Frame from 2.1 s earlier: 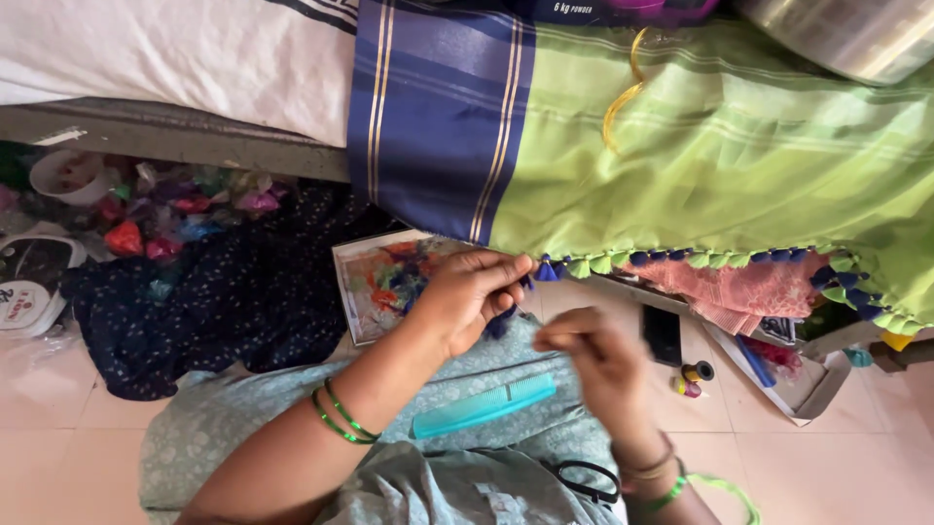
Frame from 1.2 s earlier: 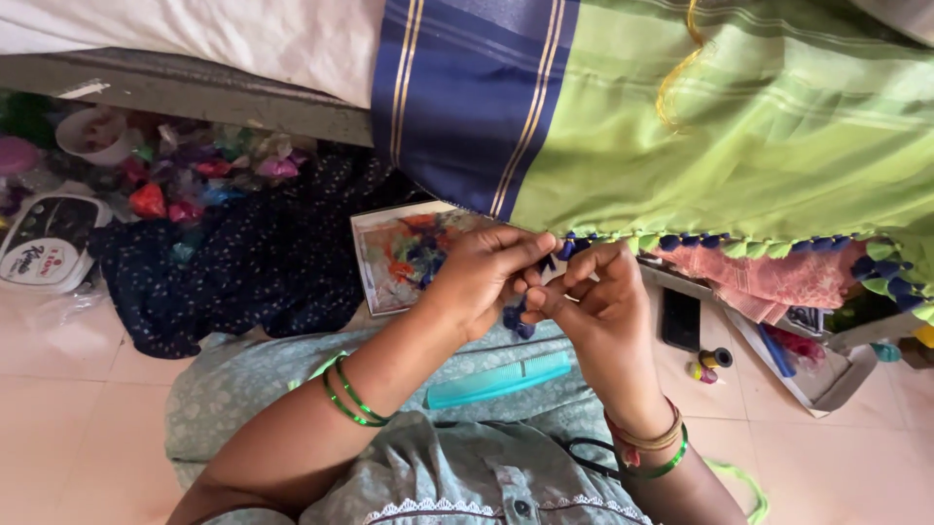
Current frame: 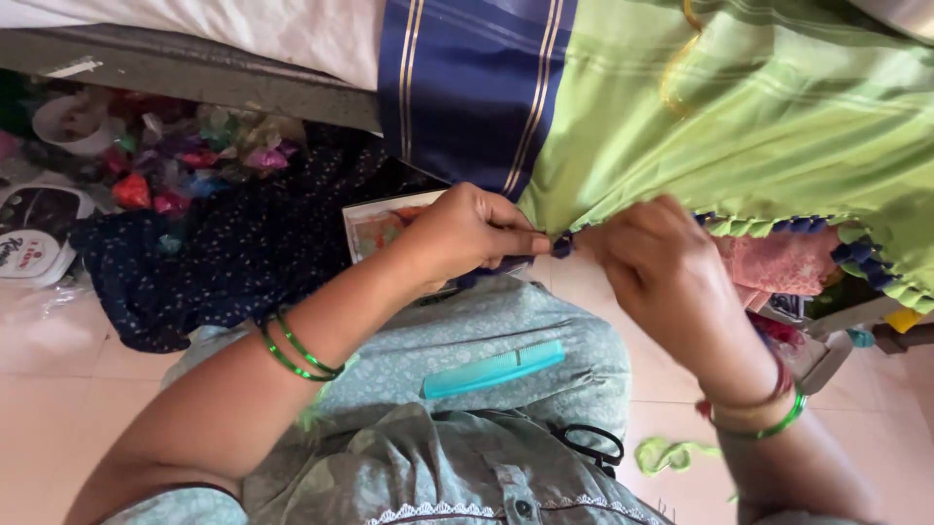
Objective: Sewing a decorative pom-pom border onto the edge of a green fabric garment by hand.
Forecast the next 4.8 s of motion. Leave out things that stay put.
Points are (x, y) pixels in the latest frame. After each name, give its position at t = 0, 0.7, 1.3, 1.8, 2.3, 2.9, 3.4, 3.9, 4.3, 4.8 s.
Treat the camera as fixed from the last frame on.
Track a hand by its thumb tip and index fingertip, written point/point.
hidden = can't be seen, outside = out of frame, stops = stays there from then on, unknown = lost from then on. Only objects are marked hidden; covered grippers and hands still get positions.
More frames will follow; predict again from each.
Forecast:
green saree with blue border: (671, 117) (686, 108) (722, 112) (703, 104) (701, 98) (700, 106) (690, 107) (677, 105) stops
navy blue thread bundle: (511, 262) hidden hidden (507, 220) (505, 217) (526, 232) (526, 258) (518, 247) (511, 238) hidden
left hand: (543, 238)/(537, 246) (532, 233)/(534, 243) (533, 230)/(531, 225) (519, 227)/(523, 222) (523, 223)/(522, 215) (536, 237)/(518, 236) (522, 219)/(512, 213) (540, 241)/(534, 234) (537, 243)/(534, 239) (526, 238)/(525, 231)
right hand: (596, 249)/(583, 239) (529, 212)/(503, 204) (543, 196)/(537, 177) (553, 241)/(536, 234) (537, 196)/(536, 174) (548, 224)/(542, 228) (545, 222)/(546, 227) (555, 233)/(562, 232) (580, 234)/(569, 218) (556, 239)/(552, 222)

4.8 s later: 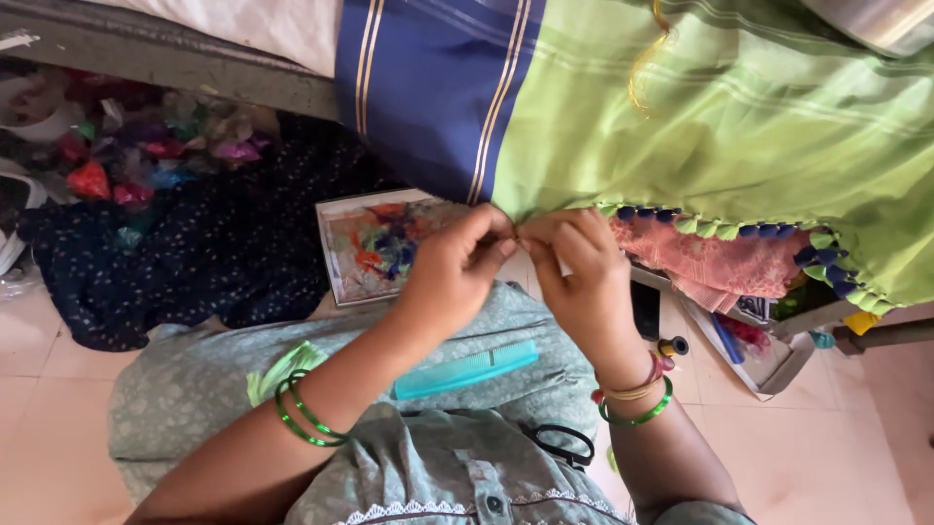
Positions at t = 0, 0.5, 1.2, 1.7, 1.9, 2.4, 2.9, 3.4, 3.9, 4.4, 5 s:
green saree with blue border: (649, 114) (660, 116) (651, 129) (660, 129) (652, 123) (654, 127) (660, 126) (662, 130) (655, 126) (670, 128) (674, 133)
navy blue thread bundle: hidden hidden (499, 267) (507, 273) (510, 275) (514, 268) (515, 276) (519, 269) (485, 279) (508, 274) (509, 280)
left hand: (505, 242)/(503, 235) (512, 246)/(504, 244) (528, 274)/(524, 270) (523, 256)/(553, 227) (503, 246)/(514, 228) (506, 246)/(515, 233) (512, 245)/(525, 228) (521, 227)/(513, 226) (519, 218)/(513, 223) (522, 236)/(517, 233) (540, 247)/(534, 249)
right hand: (534, 244)/(531, 227) (538, 243)/(527, 224) (558, 222)/(567, 218) (551, 259)/(551, 252) (555, 252)/(554, 242) (551, 247)/(557, 243) (556, 252)/(564, 248) (563, 248)/(550, 236) (552, 259)/(551, 247) (546, 236)/(555, 212) (555, 260)/(554, 241)

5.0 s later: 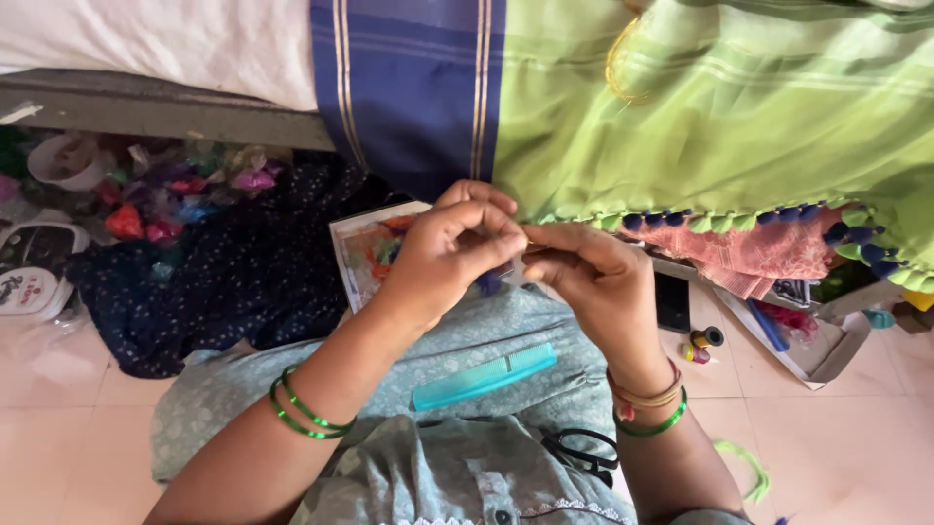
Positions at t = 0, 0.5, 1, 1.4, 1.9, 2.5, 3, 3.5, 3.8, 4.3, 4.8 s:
green saree with blue border: (628, 111) (622, 113) (613, 129) (613, 129) (613, 129) (613, 129) (599, 70) (606, 82) stops
navy blue thread bundle: (492, 279) (498, 294) (500, 255) (479, 282) (482, 265) (447, 248) (465, 244) (480, 203) (460, 276) (457, 277) (400, 358)
black-handled scissors: (578, 454) (578, 454) (578, 454) (564, 463) (627, 379) (564, 309) (631, 288) (614, 266) (578, 243) (564, 239) (573, 375)
left hand: (518, 242)/(513, 245) (491, 223)/(489, 224) (494, 268)/(493, 259) (484, 212)/(482, 205) (485, 215)/(478, 217) (449, 206)/(447, 204) (495, 187)/(508, 178) (488, 203)/(496, 204) (490, 210)/(499, 213) (487, 212)/(496, 215) (423, 372)/(433, 381)
right hand: (537, 253)/(532, 234) (549, 242)/(561, 248) (525, 350)/(515, 344) (599, 514)/(589, 473) (629, 441)/(639, 426) (589, 372)/(607, 361) (654, 354)/(674, 334) (636, 330)/(673, 300) (616, 304)/(647, 266) (602, 304)/(631, 260) (610, 425)/(627, 401)

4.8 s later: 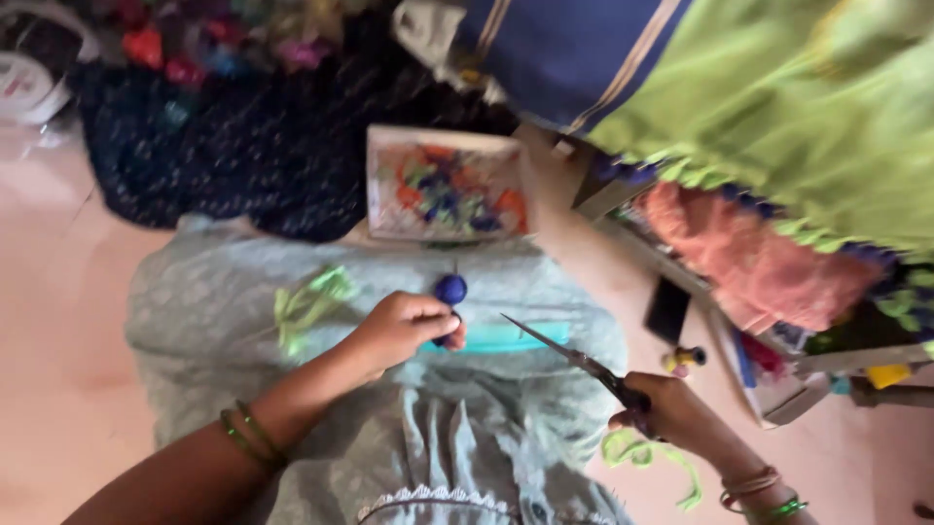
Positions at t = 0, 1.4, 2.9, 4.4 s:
green saree with blue border: (744, 95) (744, 95) (744, 95) (778, 131)
navy blue thread bundle: (451, 299) (677, 376) (683, 395) (683, 395)
black-handled scissors: (591, 367) (563, 390) stops
light green thread bundle: (311, 303) (311, 303) (485, 274) hidden
left hand: (455, 319)/(461, 331) (279, 332)/(269, 324) (460, 274)/(459, 290) (604, 235)/(612, 227)
right hand: (613, 426)/(634, 409) (692, 361)/(683, 351) (495, 336)/(477, 314) (605, 255)/(599, 251)

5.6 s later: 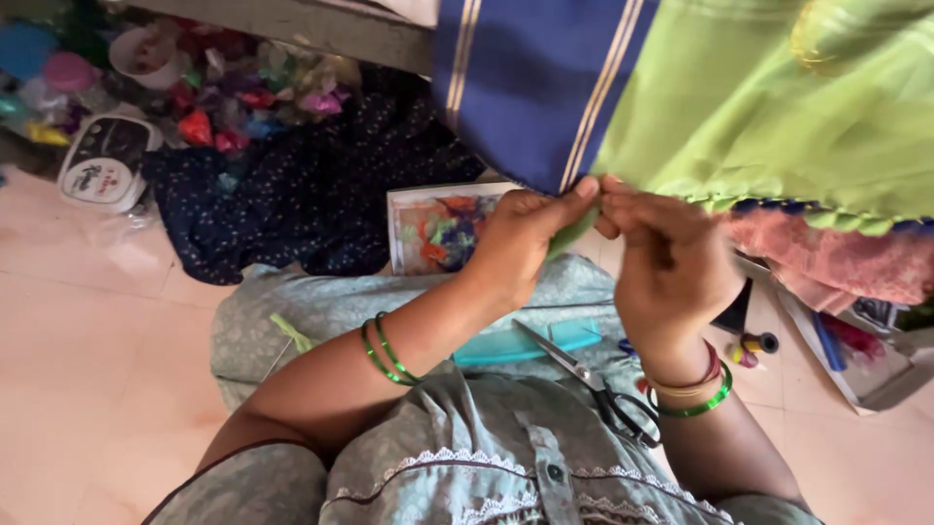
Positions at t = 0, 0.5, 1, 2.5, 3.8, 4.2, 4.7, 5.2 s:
green saree with blue border: (708, 102) (714, 87) (732, 108) (602, 177) (693, 98) (695, 91) (708, 89) (724, 83)
turquoise comb: (515, 343) (515, 343) (515, 343) (511, 332) (638, 226) (646, 225) (633, 235) (488, 381)
light green thread bundle: (574, 230) (572, 218) (584, 229) (545, 177) (545, 195) (544, 198) (548, 197) (563, 205)
left hand: (589, 188)/(610, 222) (574, 188)/(598, 207) (587, 220)/(598, 226) (575, 165)/(574, 174) (562, 167)/(565, 184) (565, 166)/(568, 184) (565, 171)/(567, 186) (562, 218)/(570, 222)
right hand: (641, 195)/(650, 201) (731, 134)/(753, 141) (585, 312)/(595, 288) (479, 350)/(478, 345) (587, 228)/(557, 206) (586, 222)/(558, 201) (597, 239)/(566, 206) (582, 244)/(577, 237)

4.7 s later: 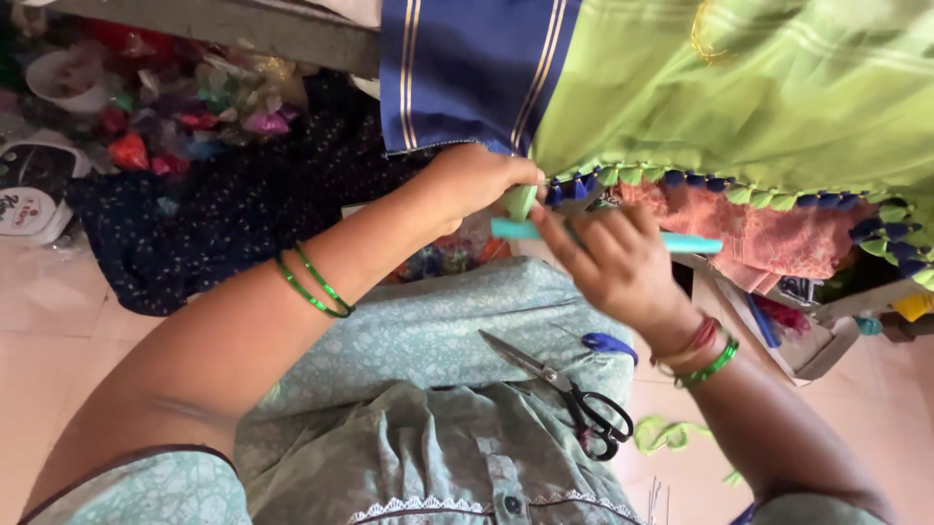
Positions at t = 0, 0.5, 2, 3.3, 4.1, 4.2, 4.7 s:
green saree with blue border: (671, 90) (686, 86) (690, 74) (670, 86) (699, 58) (698, 64) (696, 69)
turquoise comb: (606, 236) (470, 388) stops
light green thread bundle: (520, 201) (535, 209) (541, 219) (518, 214) (529, 162) (528, 166) (517, 183)
left hand: (535, 174)/(538, 188) (535, 222)/(543, 226) (538, 197)/(548, 209) (530, 184)/(532, 193) (509, 173)/(515, 170) (510, 175)/(513, 164) (513, 195)/(519, 185)
right hand: (572, 242)/(540, 212) (557, 248)/(551, 241) (575, 282)/(571, 271) (529, 262)/(536, 241) (514, 135)/(513, 134) (522, 139)/(522, 140) (569, 207)/(555, 198)

